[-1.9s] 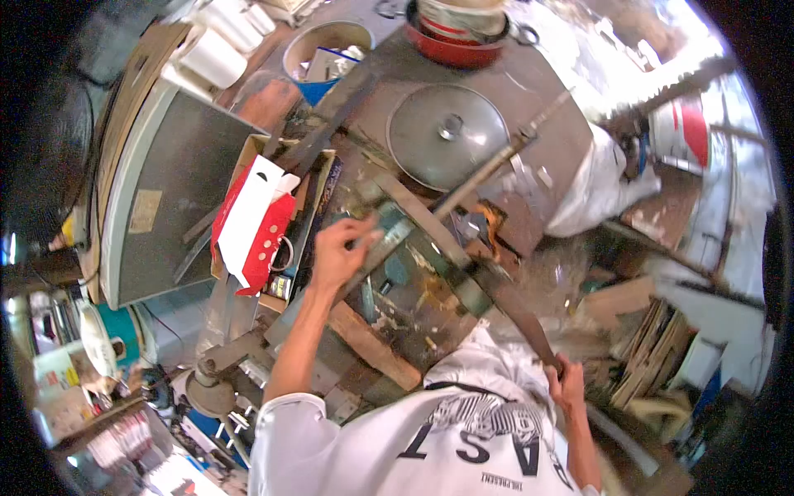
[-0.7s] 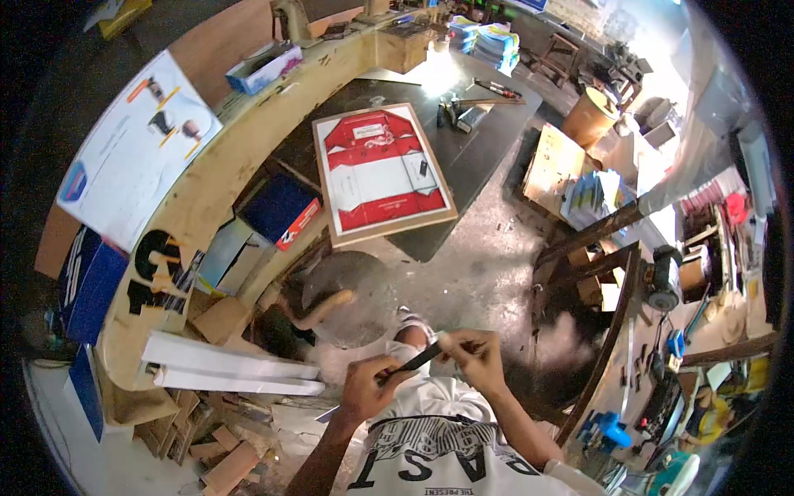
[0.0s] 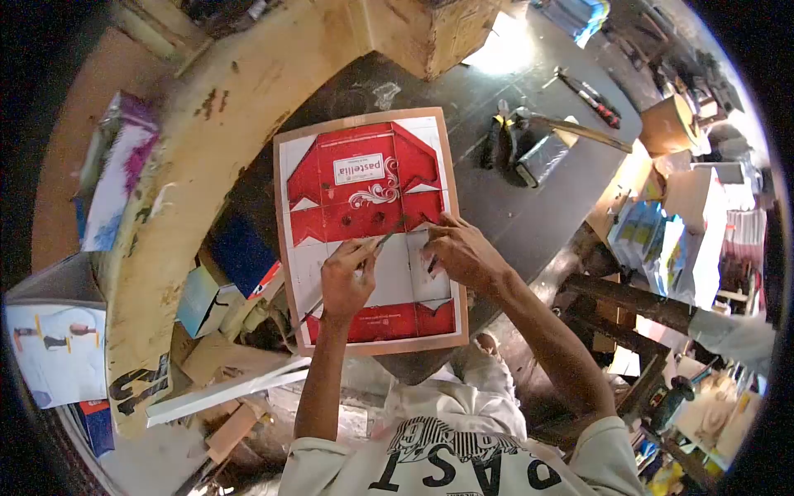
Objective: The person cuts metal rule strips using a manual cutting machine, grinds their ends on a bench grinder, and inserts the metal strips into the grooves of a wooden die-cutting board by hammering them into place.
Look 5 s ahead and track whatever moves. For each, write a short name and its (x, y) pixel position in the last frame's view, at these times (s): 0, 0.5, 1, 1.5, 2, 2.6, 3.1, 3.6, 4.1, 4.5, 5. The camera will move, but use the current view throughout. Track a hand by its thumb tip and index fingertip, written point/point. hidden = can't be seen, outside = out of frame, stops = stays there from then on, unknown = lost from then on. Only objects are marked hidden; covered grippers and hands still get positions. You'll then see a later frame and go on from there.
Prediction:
long steel rule strip: (372, 248) (389, 240) (399, 237) (401, 236) (399, 238) (399, 239) (399, 239) (400, 239) (399, 238) (400, 238) (387, 240)
small flat metal marking blade: (433, 264) (426, 293) (425, 297) (426, 296) (431, 252) (429, 245) (421, 241) (421, 241) (421, 240) (416, 238) (435, 231)
left hand: (374, 249)/(378, 234) (382, 253)/(395, 225) (386, 260)/(395, 231) (389, 253)/(396, 233) (386, 256)/(396, 230) (386, 256)/(398, 233) (385, 258)/(397, 229) (385, 259)/(397, 229) (385, 257)/(397, 229) (387, 257)/(397, 230) (379, 258)/(384, 231)
right hand: (437, 259)/(425, 247) (440, 305)/(425, 289) (436, 303)/(429, 288) (435, 304)/(431, 288) (437, 256)/(435, 242) (427, 255)/(424, 234) (423, 243)/(421, 236) (423, 243)/(421, 238) (423, 240)/(422, 237) (422, 243)/(420, 239) (435, 234)/(440, 229)

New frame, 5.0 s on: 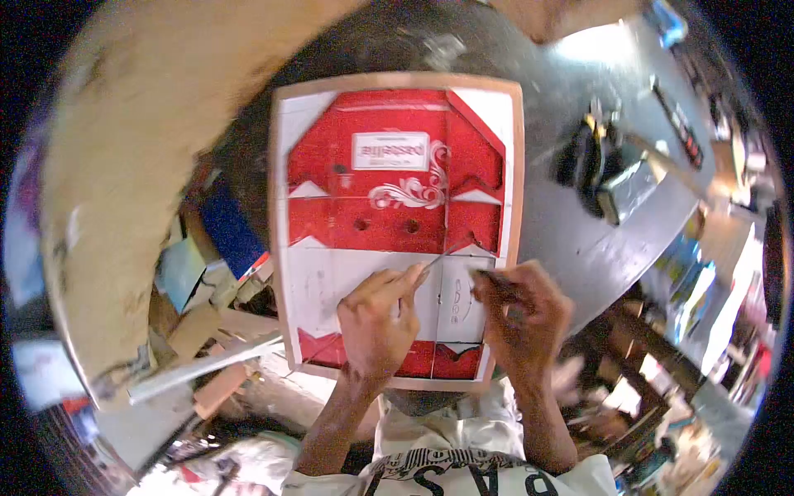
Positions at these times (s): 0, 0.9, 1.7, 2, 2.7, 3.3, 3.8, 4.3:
long steel rule strip: (419, 273) outside outside outside outside outside stops
left hand: (403, 295)/(418, 261) outside outside outside outside outside stops
right hand: (491, 284)/(501, 281) outside outside outside outside outside outside unknown

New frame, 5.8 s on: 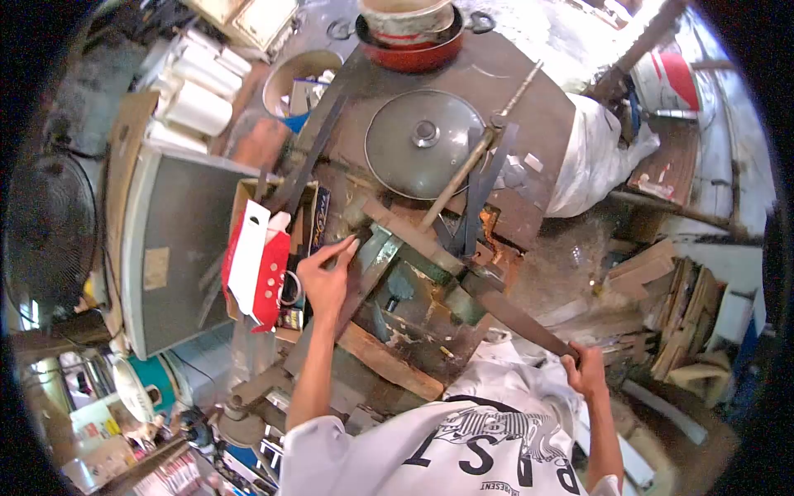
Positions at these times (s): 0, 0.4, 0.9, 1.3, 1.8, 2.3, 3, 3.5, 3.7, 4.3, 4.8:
short cut piece of steel rule: (360, 236) (624, 435) outside outside outside outside outside outside outside stops
rusty cutting machine lever: (521, 322) (627, 413) hidden hidden hidden hidden hidden hidden hidden hidden hidden
left hand: (359, 250)/(353, 236) (614, 439)/(625, 428) outside outside outside outside outside stops
right hand: (558, 359)/(568, 356) (636, 458)/(661, 436) outside outside outside outside outside outside stops

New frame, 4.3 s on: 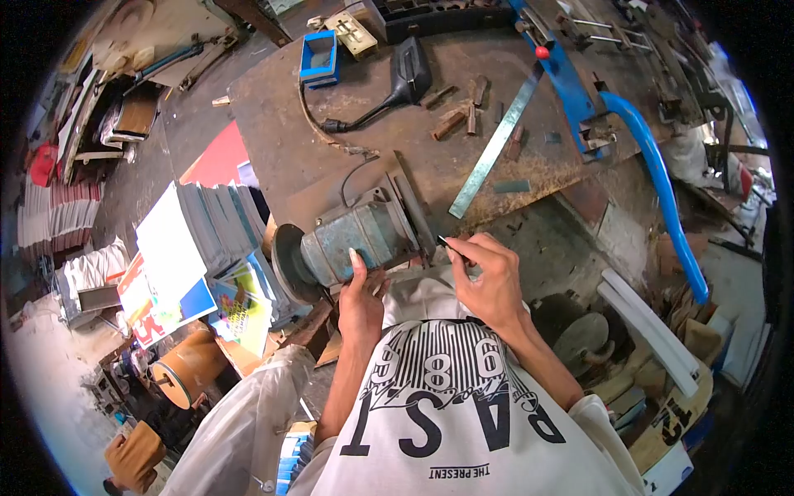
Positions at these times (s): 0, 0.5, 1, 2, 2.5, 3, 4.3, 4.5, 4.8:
short cut piece of steel rule: (443, 242) (439, 243) (438, 244) (522, 465) (540, 471) (539, 463) hidden hidden hidden
black-wrapped hammering block with pale tip: (467, 479) (467, 479) (467, 479) (467, 479) (467, 479) (467, 479) outside stops
left hand: (355, 259)/(369, 254) (357, 259)/(368, 252) (356, 259)/(371, 255) (559, 423)/(568, 418) (557, 449)/(559, 452) (548, 460)/(549, 469) stops
right hand: (456, 253)/(452, 238) (453, 258)/(449, 241) (449, 264)/(443, 246) (522, 466)/(522, 464) (533, 474)/(536, 475) (530, 466)/(537, 466) outside stops

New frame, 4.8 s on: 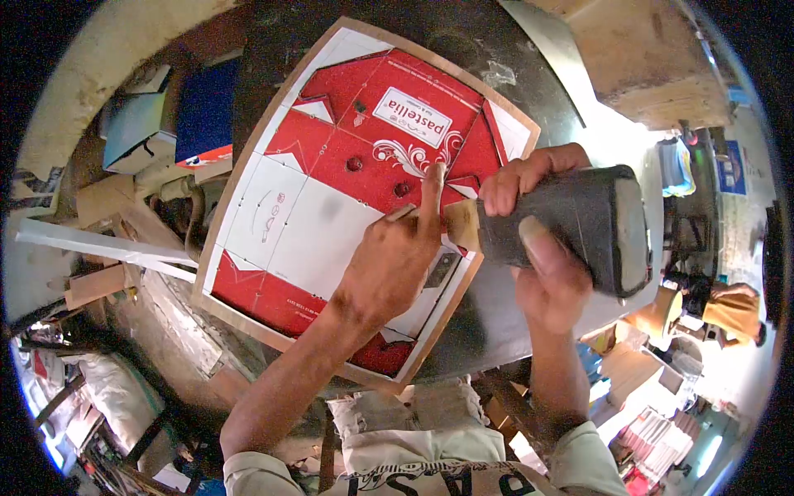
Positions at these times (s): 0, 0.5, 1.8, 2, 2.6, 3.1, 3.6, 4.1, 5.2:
small flat metal marking blade: (442, 269) (442, 269) (442, 269) (442, 269) (442, 269) (442, 269) (442, 269) (400, 297) (409, 257)
black-wrapped hammering block with pale tip: (552, 226) (650, 264) (518, 257) (538, 204) (541, 201) (532, 184) (590, 245) (563, 286) (560, 289)
left hand: (411, 246)/(423, 161) (379, 332)/(362, 292) (418, 366)/(397, 337) (421, 366)/(399, 336) (414, 367)/(400, 342) (418, 368)/(400, 347) (414, 351)/(407, 328) (410, 283)/(401, 271) (425, 346)/(369, 316)
right hand: (563, 257)/(550, 180) (553, 268)/(569, 196) (548, 243)/(534, 192) (613, 192)/(581, 152) (608, 189)/(582, 156) (568, 167)/(550, 144) (566, 257)/(609, 208) (518, 301)/(543, 275) (642, 274)/(654, 255)

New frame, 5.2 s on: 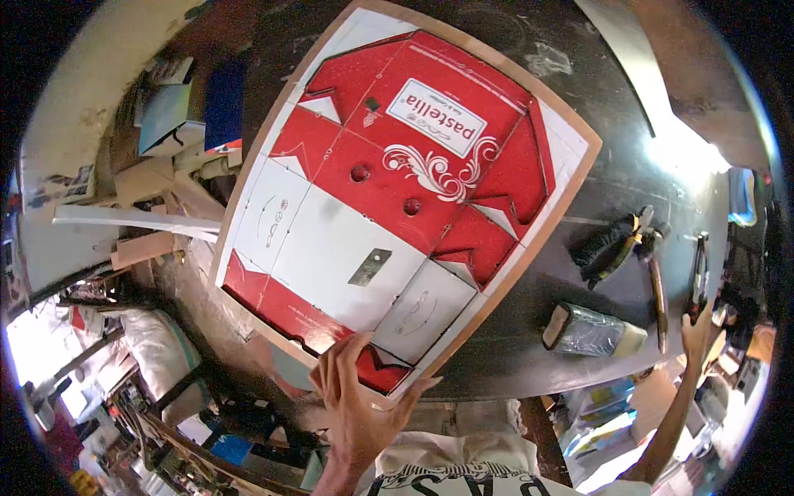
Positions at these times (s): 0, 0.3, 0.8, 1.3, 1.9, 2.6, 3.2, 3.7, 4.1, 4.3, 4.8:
wooden die-cutting board with red and white template: (397, 205) (400, 205) (407, 222) (407, 222) (407, 222) (407, 222) (407, 222) (407, 222) (409, 221) (405, 219) (380, 188)
pliers with red and black handles: (698, 283) (666, 354) (619, 360) (628, 311) (530, 335) (555, 325) (506, 224) hidden (745, 324) (665, 426) (662, 319)
left hand: (421, 377)/(364, 337) (441, 381)/(380, 340) (446, 334)/(378, 272) (452, 332)/(388, 262) (444, 330)/(387, 259) (443, 331)/(388, 259) (448, 340)/(397, 263) (451, 344)/(392, 267) (457, 407)/(358, 392) (450, 414)/(336, 401) (284, 350)/(206, 287)
right hand: (691, 318)/(708, 298) (668, 375)/(664, 355) (660, 374)/(675, 348) (693, 350)/(728, 279) (544, 375)/(576, 167) (471, 324)/(482, 286) (441, 247)/(448, 226) unknown

